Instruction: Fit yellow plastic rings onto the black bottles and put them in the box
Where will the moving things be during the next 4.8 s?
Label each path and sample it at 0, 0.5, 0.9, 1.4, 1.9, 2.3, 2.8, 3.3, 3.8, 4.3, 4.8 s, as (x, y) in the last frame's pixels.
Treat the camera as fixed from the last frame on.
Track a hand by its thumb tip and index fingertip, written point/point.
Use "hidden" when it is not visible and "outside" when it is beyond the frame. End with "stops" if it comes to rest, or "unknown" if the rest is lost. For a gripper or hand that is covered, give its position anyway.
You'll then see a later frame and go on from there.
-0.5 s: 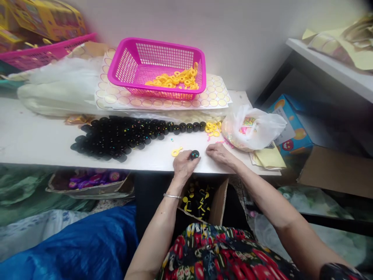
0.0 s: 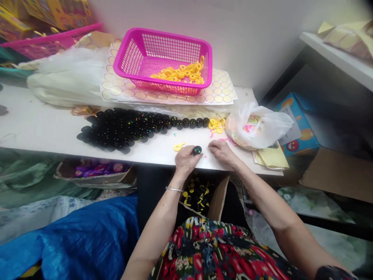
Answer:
yellow plastic ring with tab: (178, 148) (178, 148) (178, 148) (178, 148) (178, 148) (199, 141) (199, 161) (199, 149) stops
left hand: (201, 154)/(197, 150) (201, 154)/(197, 151) (199, 154)/(198, 153) (199, 154)/(198, 151) (199, 155)/(197, 150) (188, 151)/(188, 150) (199, 157)/(198, 158) (192, 147)/(192, 149) (198, 145)/(200, 147) (198, 144)/(199, 146) (206, 156)/(203, 148)
right hand: (211, 150)/(208, 152) (207, 150)/(204, 152) (199, 149)/(198, 152) (192, 143)/(190, 143) (184, 143)/(183, 144) (205, 147)/(202, 141) (203, 162)/(198, 159) (198, 154)/(199, 150) (197, 153)/(197, 151) (197, 144)/(197, 147) (197, 145)/(198, 149)

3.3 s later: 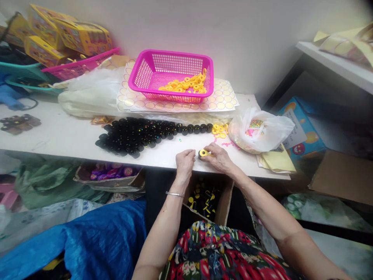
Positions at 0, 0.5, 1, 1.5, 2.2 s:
yellow plastic ring with tab: (203, 152) (203, 153) (203, 155) (203, 154) (219, 172)
left hand: (196, 150)/(197, 153) (202, 149)/(204, 151) (202, 148)/(203, 150) (210, 159)/(207, 151) (223, 178)/(221, 168)
right hand: (202, 157)/(203, 154) (202, 156)/(201, 154) (201, 148)/(201, 151) (202, 149)/(202, 153) (226, 176)/(215, 164)

